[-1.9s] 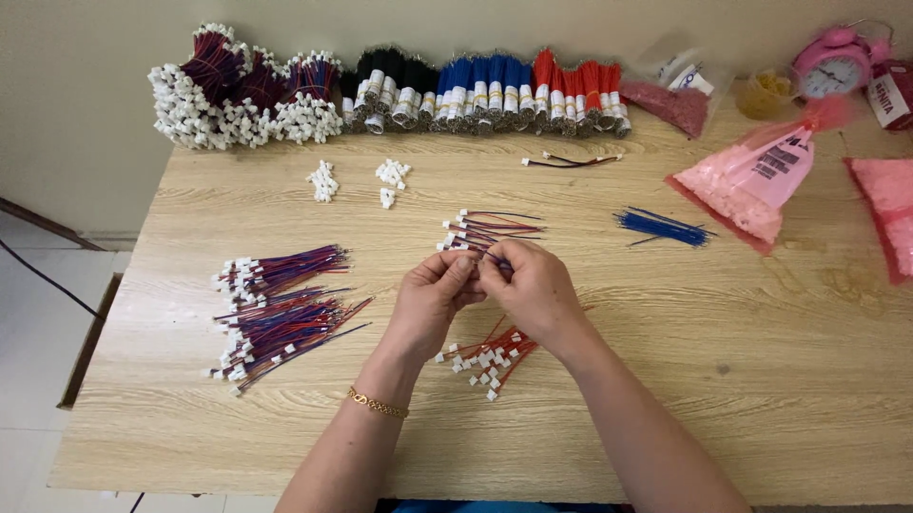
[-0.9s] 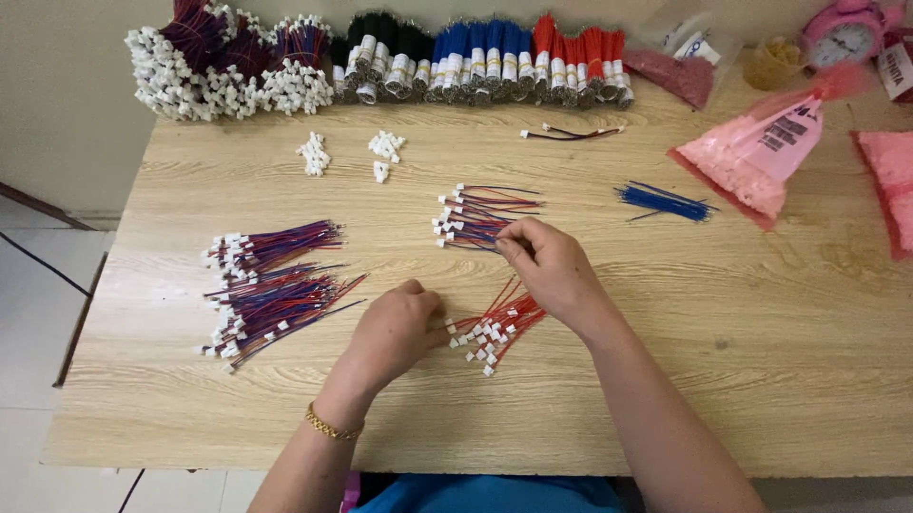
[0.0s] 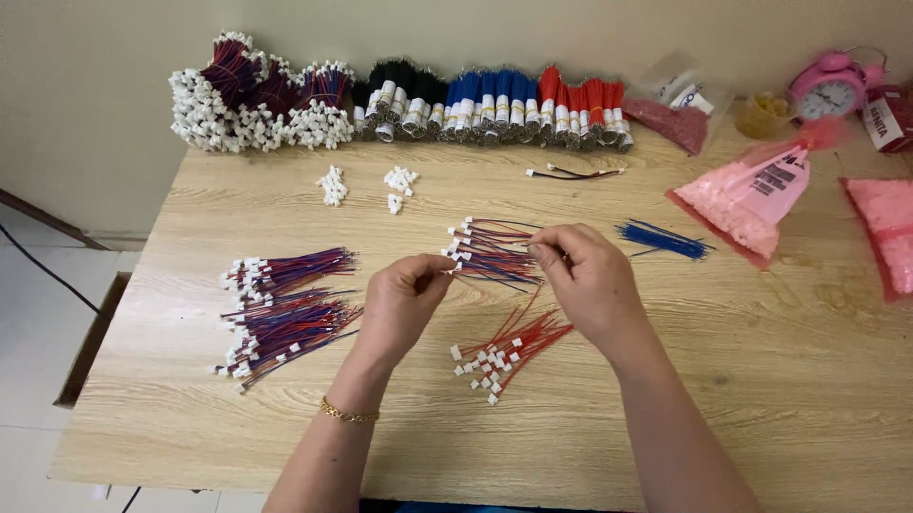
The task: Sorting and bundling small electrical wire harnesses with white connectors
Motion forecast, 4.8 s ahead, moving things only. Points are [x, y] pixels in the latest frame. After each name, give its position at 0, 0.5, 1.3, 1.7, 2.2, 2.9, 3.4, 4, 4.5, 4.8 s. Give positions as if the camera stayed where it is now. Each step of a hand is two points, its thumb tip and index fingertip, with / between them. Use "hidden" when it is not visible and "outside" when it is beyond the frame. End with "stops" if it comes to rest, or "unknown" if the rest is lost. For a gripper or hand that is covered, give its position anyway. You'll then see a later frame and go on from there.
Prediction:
bunch of blue wires: [663, 239] [663, 239] [663, 239] [663, 239] [663, 239] [647, 236] [667, 217] [598, 232] [542, 264] [527, 280]
single blue wire: [529, 247] [492, 266] [489, 267] [488, 266] [488, 255] hidden hidden hidden hidden hidden
red wire with white connector: [456, 274] [477, 268] [477, 266] [478, 265] [487, 254] hidden hidden hidden hidden hidden
left hand: [447, 282]/[453, 265] [469, 267]/[476, 259] [464, 265]/[471, 256] [466, 265]/[471, 254] [479, 260]/[481, 251] [466, 315]/[471, 297] [471, 320]/[479, 305] [477, 232]/[482, 209] [469, 338]/[465, 309] [468, 358]/[465, 350]
right hand: [536, 245]/[529, 246] [497, 269]/[494, 269] [497, 273]/[501, 278] [495, 275]/[498, 278] [492, 261]/[494, 263] [640, 241]/[648, 239] [670, 225]/[671, 239] [596, 236]/[592, 236] [538, 268]/[530, 262] [518, 285]/[515, 273]

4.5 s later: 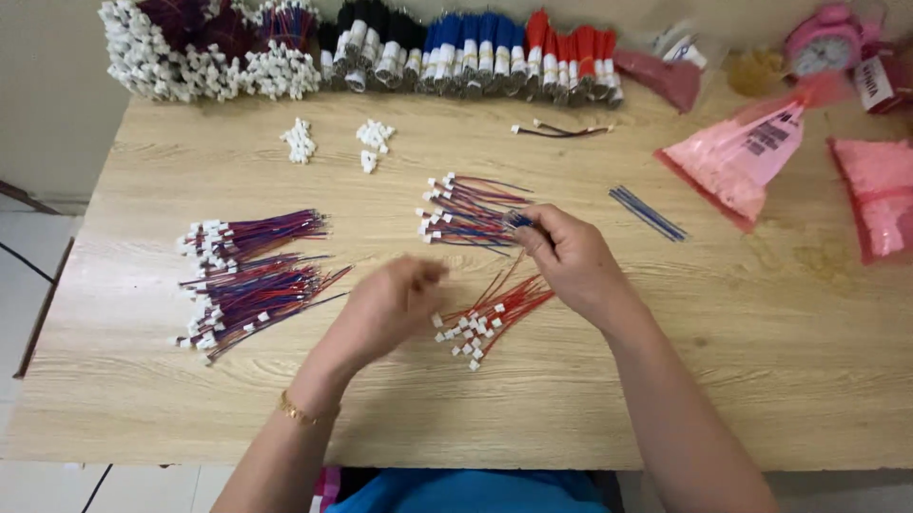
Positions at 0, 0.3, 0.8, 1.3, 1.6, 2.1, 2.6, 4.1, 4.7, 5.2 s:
bunch of blue wires: [526, 224] [511, 241] [501, 253] [497, 249] [501, 251] [493, 247] [495, 238] [485, 234] [478, 230] [478, 228]
red wire with white connector: hidden [455, 314] [451, 297] [451, 283] [449, 283] [462, 259] [462, 257] [458, 244] stops
left hand: [448, 303]/[443, 274] [447, 324]/[444, 316] [433, 316]/[442, 300] [443, 295]/[440, 284] [437, 285]/[436, 279] [458, 258]/[462, 247] [460, 250]/[463, 245] [446, 232]/[459, 233] stops
right hand: [521, 230]/[513, 223] [499, 248]/[497, 235] [495, 261]/[489, 254] [488, 261]/[485, 255] [482, 265]/[479, 256] [481, 259]/[478, 255] [472, 243]/[472, 238] [474, 250]/[479, 252] stops

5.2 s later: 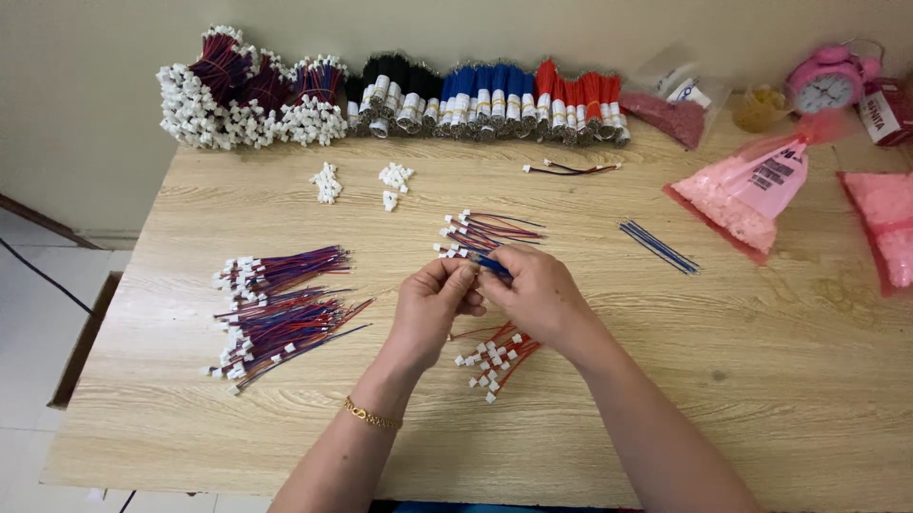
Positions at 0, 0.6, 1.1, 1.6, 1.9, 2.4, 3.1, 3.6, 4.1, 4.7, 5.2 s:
bunch of blue wires: [492, 266] [532, 254] [500, 275] [507, 278] [507, 272] [506, 269] [507, 268] [499, 275] [493, 272] [507, 248] [555, 245]
red wire with white connector: [454, 336] [453, 338] [448, 303] [475, 287] [477, 285] [474, 283] [468, 279] [473, 283] [473, 282] [483, 261] hidden
left hand: [468, 269]/[476, 271] [448, 346]/[447, 322] [446, 320]/[452, 298] [478, 284]/[477, 280] [473, 280]/[473, 278] [469, 279]/[472, 277] [460, 277]/[469, 267] [463, 280]/[473, 270] [461, 278]/[469, 269] [468, 264]/[475, 252] [522, 343]/[522, 330]
right hand: [485, 283]/[492, 282] [519, 254]/[517, 252] [485, 283]/[481, 281] [487, 287]/[484, 280] [481, 280]/[480, 275] [483, 277]/[482, 277] [490, 276]/[490, 278] [489, 283]/[490, 282] [482, 282]/[488, 283] [503, 262]/[503, 264] [540, 247]/[539, 247]

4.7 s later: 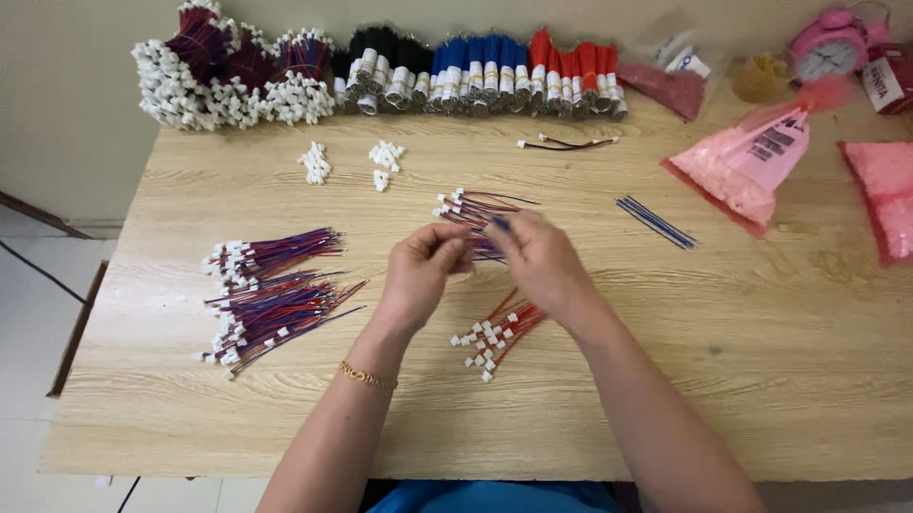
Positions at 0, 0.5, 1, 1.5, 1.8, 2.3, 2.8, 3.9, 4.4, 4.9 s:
bunch of blue wires: [501, 225] [549, 221] [520, 245] [505, 254] [508, 250] [499, 250] [498, 248] [492, 252] [495, 238] [513, 231]
red wire with white connector: hidden [518, 303] [514, 308] [481, 262] [480, 262] [470, 257] [470, 256] [472, 255] [473, 248] hidden
left hand: [461, 243]/[469, 231] [517, 322]/[518, 309] [508, 320]/[507, 310] [478, 260]/[479, 251] [475, 262]/[477, 254] [460, 257]/[465, 248] [459, 255]/[465, 246] [461, 254]/[467, 247] [465, 252]/[468, 244] [482, 329]/[480, 311]
right hand: [497, 239]/[497, 241] [534, 223]/[533, 224] [505, 249]/[500, 242] [489, 256]/[489, 259] [489, 255]/[488, 255] [481, 257]/[485, 260] [488, 260]/[488, 255] [483, 259]/[488, 251] [483, 255]/[494, 262] [510, 237]/[503, 239]

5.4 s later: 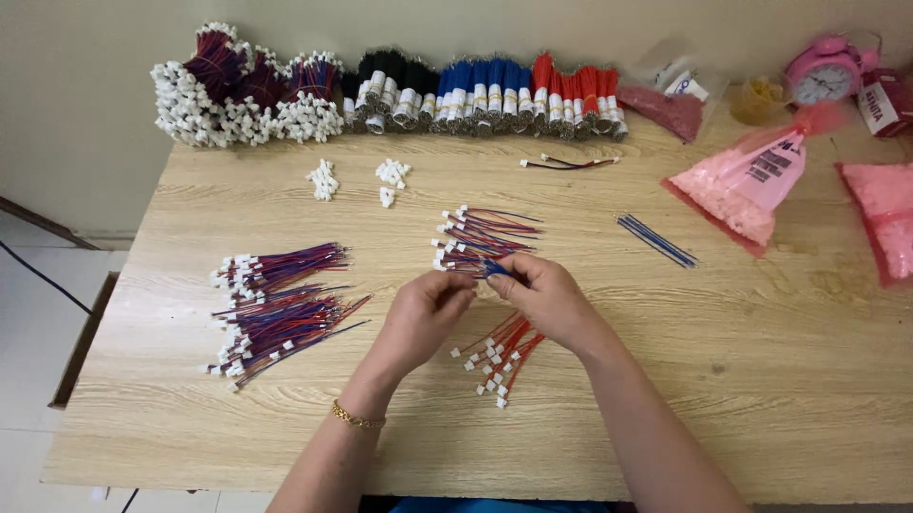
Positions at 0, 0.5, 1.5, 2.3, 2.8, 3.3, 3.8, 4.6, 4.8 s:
bunch of blue wires: [498, 269] [501, 272] [496, 261] [534, 220] [510, 255] [496, 270] [500, 260] [490, 262] [487, 267]
red wire with white connector: [475, 288] [477, 280] [471, 268] [458, 249] hidden hidden hidden hidden hidden
red wire with white connector: [456, 352] [456, 352] [456, 352] [456, 352] [459, 338] [473, 276] stops
left hand: [471, 294]/[475, 284] [473, 279]/[477, 273] [461, 265]/[468, 257] [467, 283]/[461, 253] [455, 348]/[454, 336] [467, 275]/[469, 266] [459, 268]/[469, 260] [460, 273]/[469, 264] [464, 273]/[469, 264]
right hand: [491, 279]/[491, 284] [480, 280]/[480, 278] [484, 272]/[490, 273] [520, 227]/[513, 241] [497, 262]/[496, 264] [485, 274]/[482, 277] stops

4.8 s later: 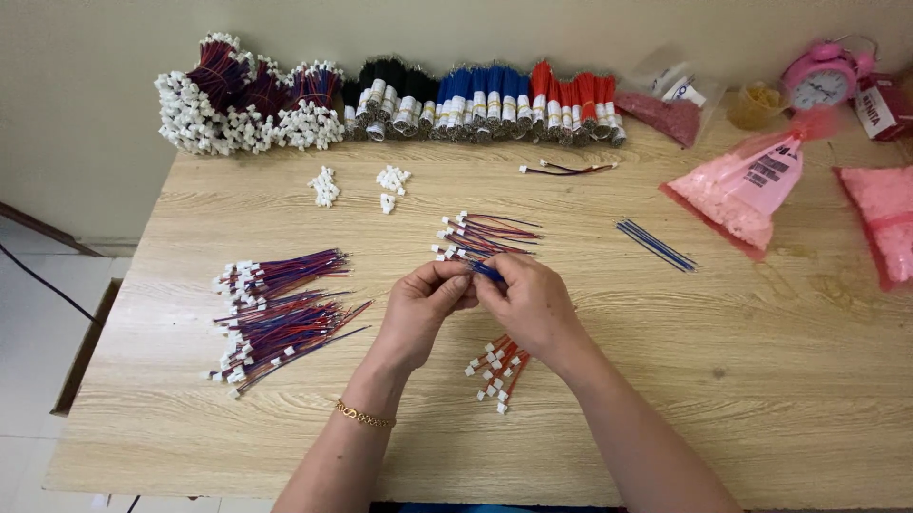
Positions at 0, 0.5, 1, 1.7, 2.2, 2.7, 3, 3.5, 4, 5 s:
bunch of blue wires: [486, 272] [546, 224] [511, 263] [503, 271] [496, 274] [502, 271] [494, 270] [493, 272] [490, 275] [519, 236]
red wire with white connector: [472, 278] [451, 265] hidden hidden hidden hidden hidden hidden hidden hidden
red wire with white connector: hidden hidden [486, 343] [475, 288] [477, 283] [474, 281] [470, 281] [470, 282] [472, 282] [466, 256]
left hand: [464, 278]/[468, 269] [469, 301]/[467, 272] [490, 352]/[486, 344] [470, 295]/[470, 283] [475, 283]/[475, 276] [465, 278]/[470, 268] [462, 280]/[470, 268] [460, 280]/[469, 270] [465, 280]/[471, 273] [459, 272]/[465, 259]
right hand: [476, 280]/[483, 279] [535, 232]/[526, 239] [499, 273]/[501, 268] [492, 277]/[490, 277] [481, 277]/[482, 283] [481, 280]/[486, 276] [482, 280]/[488, 274] [487, 284]/[489, 278] [483, 287]/[488, 281] [507, 241]/[504, 246]

